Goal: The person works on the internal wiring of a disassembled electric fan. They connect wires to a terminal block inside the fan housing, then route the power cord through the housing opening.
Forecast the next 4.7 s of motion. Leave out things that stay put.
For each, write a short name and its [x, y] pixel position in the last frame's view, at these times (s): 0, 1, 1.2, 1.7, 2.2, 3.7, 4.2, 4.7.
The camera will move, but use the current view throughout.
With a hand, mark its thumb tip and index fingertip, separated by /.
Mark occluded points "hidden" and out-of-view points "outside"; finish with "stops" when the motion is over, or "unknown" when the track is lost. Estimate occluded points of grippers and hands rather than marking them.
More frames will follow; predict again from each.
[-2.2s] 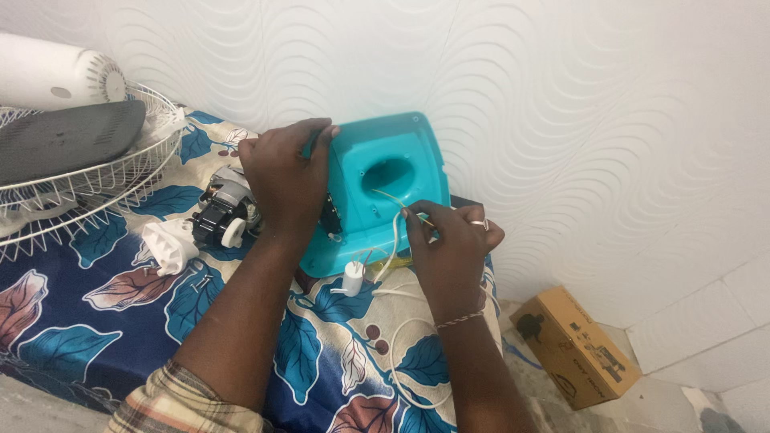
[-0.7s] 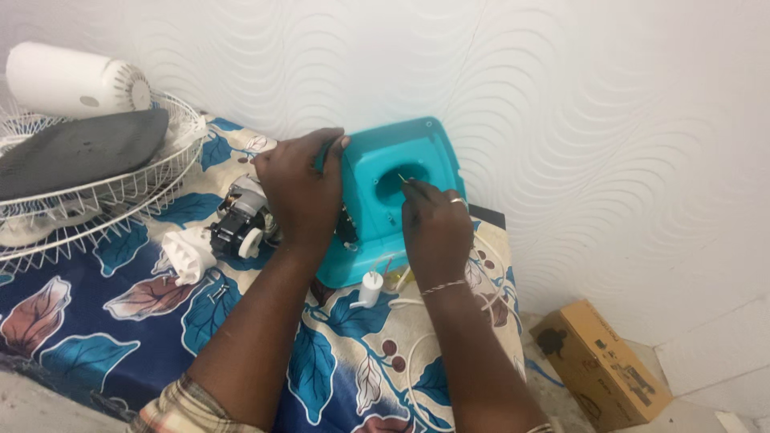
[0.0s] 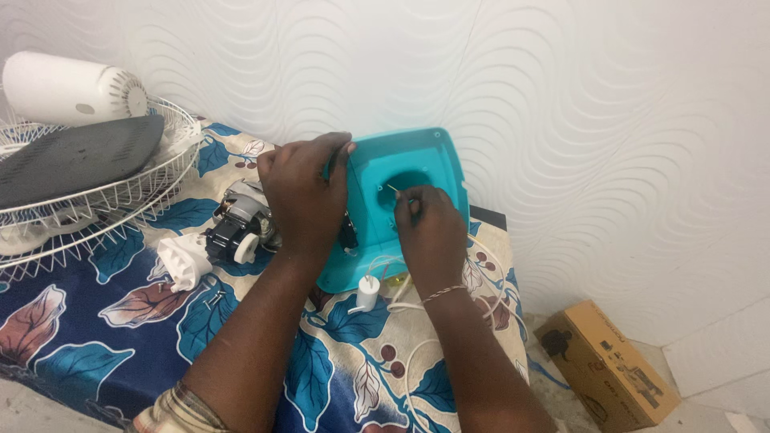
white power cord with thin wire ends: [405, 204] [408, 218] [404, 214] [396, 282] [398, 291] [399, 245] [397, 289] [407, 275]
right hand: [401, 197]/[407, 200] [399, 205]/[404, 208] [397, 201]/[403, 202] [393, 202]/[390, 202] [384, 205]/[385, 211] [408, 190]/[406, 183] [394, 216]/[398, 213] [400, 208]/[392, 204]

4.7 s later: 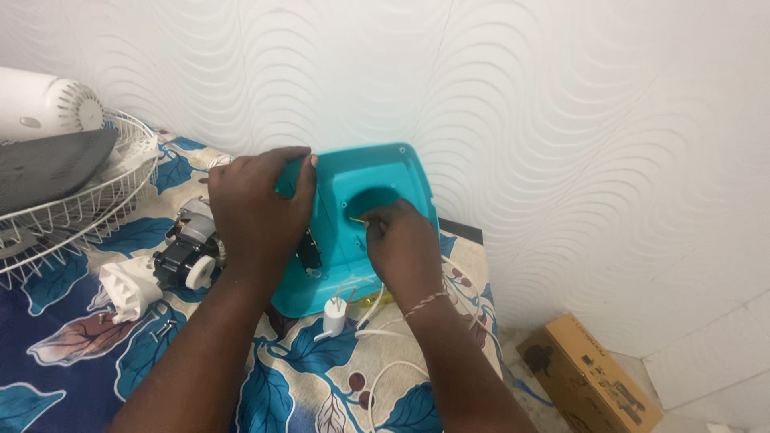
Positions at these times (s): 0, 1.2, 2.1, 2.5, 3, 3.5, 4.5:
white power cord with thin wire ends: [380, 291] [373, 300] [369, 306] [372, 296] [362, 223] [370, 302] [377, 243]
left hand: [312, 160]/[304, 156] [313, 160]/[304, 154] [317, 163]/[309, 157] [317, 161]/[308, 156] [306, 154]/[297, 151] [308, 155]/[301, 152] [300, 153]/[290, 149]
right hand: [373, 220]/[364, 216] [375, 223]/[365, 220] [371, 239]/[359, 234] [364, 227]/[354, 211] [371, 226]/[363, 213] [367, 207]/[357, 202] [386, 212]/[385, 212]

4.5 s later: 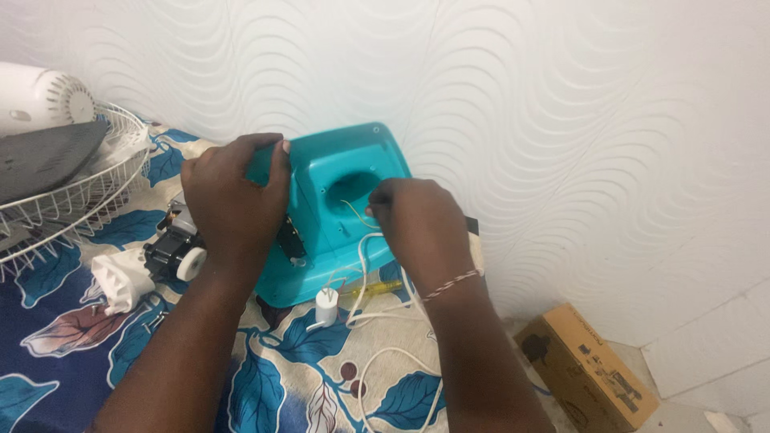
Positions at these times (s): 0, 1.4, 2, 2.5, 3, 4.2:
white power cord with thin wire ends: [368, 236] [355, 256] [360, 273] [355, 281] [354, 254] [368, 243]
left hand: [286, 146]/[276, 142] [291, 148]/[283, 144] [294, 148]/[285, 145] [295, 155]/[287, 152] [275, 148]/[265, 145] [265, 142]/[254, 140]
right hand: [376, 205]/[376, 205] [352, 212]/[352, 204] [359, 208]/[352, 207] [353, 199]/[348, 202] [343, 203]/[341, 206] [398, 188]/[386, 182]

